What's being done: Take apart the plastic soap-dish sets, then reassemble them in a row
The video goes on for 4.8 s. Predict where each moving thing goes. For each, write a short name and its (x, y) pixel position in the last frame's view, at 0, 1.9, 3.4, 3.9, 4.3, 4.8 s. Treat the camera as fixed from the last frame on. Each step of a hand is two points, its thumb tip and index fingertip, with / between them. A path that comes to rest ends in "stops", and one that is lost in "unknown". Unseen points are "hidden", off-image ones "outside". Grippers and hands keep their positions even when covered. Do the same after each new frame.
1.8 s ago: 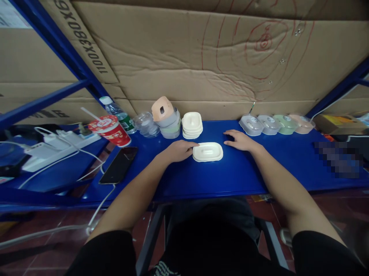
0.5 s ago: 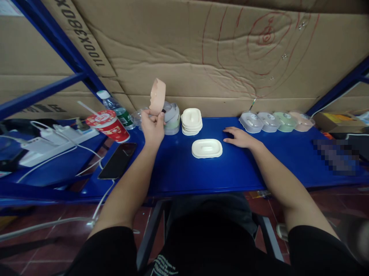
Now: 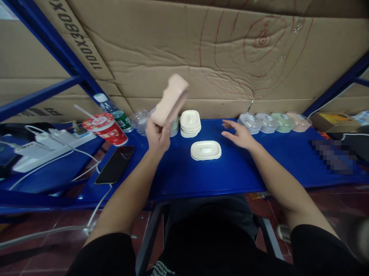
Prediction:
peach slotted soap-dish insert: (171, 100) (206, 148) (206, 148) (208, 146) (230, 127) (231, 123)
clear soap-dish lid: hidden (134, 111) (206, 144) (208, 143) (230, 124) (231, 120)
left hand: (168, 121)/(162, 122) (138, 116)/(136, 117) (196, 143)/(187, 156) (197, 142)/(191, 154) (199, 147)/(191, 151) (193, 139)/(188, 124)
right hand: (222, 133)/(221, 120) (214, 143)/(226, 152) (213, 135)/(223, 144) (218, 152)/(211, 140) (231, 131)/(235, 123) (224, 134)/(229, 121)

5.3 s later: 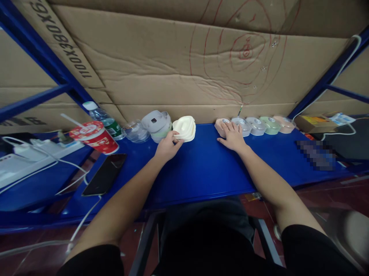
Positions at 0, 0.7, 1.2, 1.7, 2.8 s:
cream soap-dish base: (183, 128) (202, 155) (197, 157) stops
gray slotted soap-dish insert: (155, 121) (155, 121) (155, 120) hidden (200, 150)
left hand: (182, 140)/(178, 136) (184, 159)/(192, 157) (163, 130)/(155, 121) unknown
right hand: (218, 139)/(222, 124) (215, 137)/(213, 138) (210, 147)/(208, 142) (207, 149)/(206, 142) (208, 141)/(206, 141)

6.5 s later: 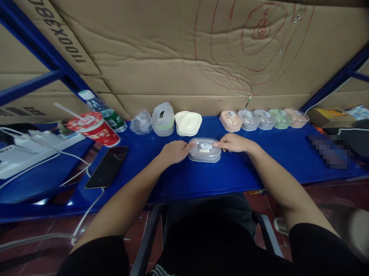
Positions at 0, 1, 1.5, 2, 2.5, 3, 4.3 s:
gray slotted soap-dish insert: (205, 151) (207, 139) (212, 125) stops
clear soap-dish lid: (205, 147) (207, 137) (212, 121) stops
cream soap-dish base: (189, 122) (189, 122) (189, 122) (192, 125) (203, 139) (195, 152) (194, 154)
gray slotted soap-dish insert: (163, 115) (163, 115) (163, 115) (163, 115) (163, 115) (161, 113) (197, 139)
left hand: (195, 141)/(185, 155) (197, 156)/(194, 148) (197, 150)/(193, 144) (192, 144)/(189, 136) (194, 153)/(187, 146) (176, 127)/(170, 120) (185, 135)/(187, 129)
right hand: (212, 144)/(224, 152) (210, 146)/(204, 137) (213, 135)/(211, 130) (215, 133)/(214, 124) (211, 148)/(214, 140) (205, 156)/(207, 148) (213, 137)/(219, 148)

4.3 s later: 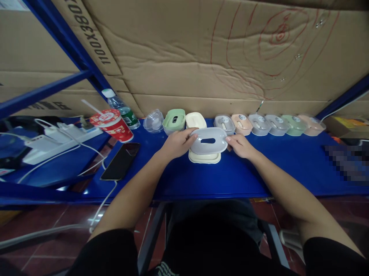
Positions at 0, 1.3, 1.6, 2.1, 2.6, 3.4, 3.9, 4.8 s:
cream soap-dish base: (205, 156) (205, 156) (205, 156) (205, 156) (205, 156) (214, 155) hidden hidden
gray slotted soap-dish insert: (208, 140) (206, 153) (206, 153) (206, 153) (206, 153) (214, 154) (240, 147) (298, 147)
clear soap-dish lid: hidden (153, 104) (199, 116) (206, 145) (207, 150) (214, 151) (242, 144) (298, 144)
left hand: (196, 136)/(197, 131) (153, 113)/(149, 112) (181, 124)/(177, 126) (195, 136)/(186, 148) (199, 145)/(187, 157) (204, 145)/(194, 159) (203, 147)/(196, 150) (202, 153)/(198, 148)
right hand: (223, 139)/(228, 151) (216, 148)/(225, 152) (224, 136)/(221, 126) (218, 138)/(223, 149) (216, 144)/(225, 151) (215, 148)/(212, 141) (218, 158)/(220, 153) (276, 119)/(270, 122)

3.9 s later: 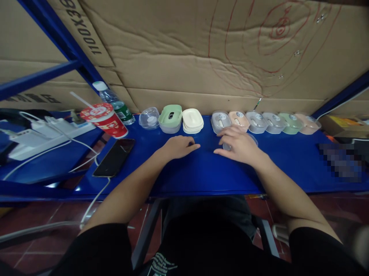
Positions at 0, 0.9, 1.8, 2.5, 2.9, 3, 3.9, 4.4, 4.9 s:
gray slotted soap-dish insert: (236, 144) (293, 143) stops
clear soap-dish lid: (238, 141) (293, 140) stops
cream soap-dish base: (193, 118) (193, 118) (191, 124) (206, 152) stops
green slotted soap-dish insert: (171, 117) (171, 117) (171, 117) (171, 117) (172, 115) (171, 112) (206, 150) stops
left hand: (200, 144)/(193, 147) (199, 150)/(194, 145) (191, 135)/(191, 130) (193, 136)/(190, 134) (175, 126)/(171, 121) (174, 123)/(169, 118) (196, 144)/(194, 145) (189, 129)/(186, 130) (155, 124)/(152, 124)
right hand: (214, 155)/(217, 150) (273, 117)/(267, 119) (257, 114)/(253, 122) (232, 127)/(231, 131) (230, 128)/(230, 132) (230, 128)/(230, 132) (212, 140)/(214, 142) (213, 141)/(216, 146) (214, 144)/(214, 144)

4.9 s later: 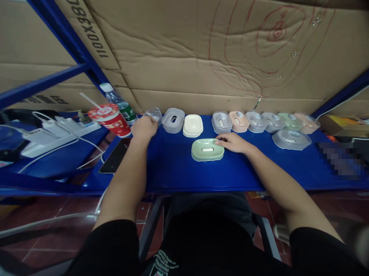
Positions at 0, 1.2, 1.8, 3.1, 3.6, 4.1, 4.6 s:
green slotted soap-dish insert: (208, 150) (208, 150) (208, 150) (226, 144) (262, 138) stops
clear soap-dish lid: (153, 117) (208, 140) (210, 146) (227, 140) (262, 135) stops
cream soap-dish base: (193, 124) (193, 124) (193, 124) (193, 124) (193, 124) (196, 123) (207, 150)
left hand: (158, 124)/(155, 124) (199, 135)/(189, 148) (199, 140)/(190, 152) (202, 144)/(200, 144) (197, 141)/(194, 132) (194, 136)/(190, 133) (196, 142)/(193, 143)
right hand: (214, 143)/(214, 143) (217, 133)/(217, 134) (215, 143)/(211, 135) (212, 151)/(206, 144) (212, 139)/(210, 137) (235, 119)/(234, 125) (219, 135)/(218, 137)

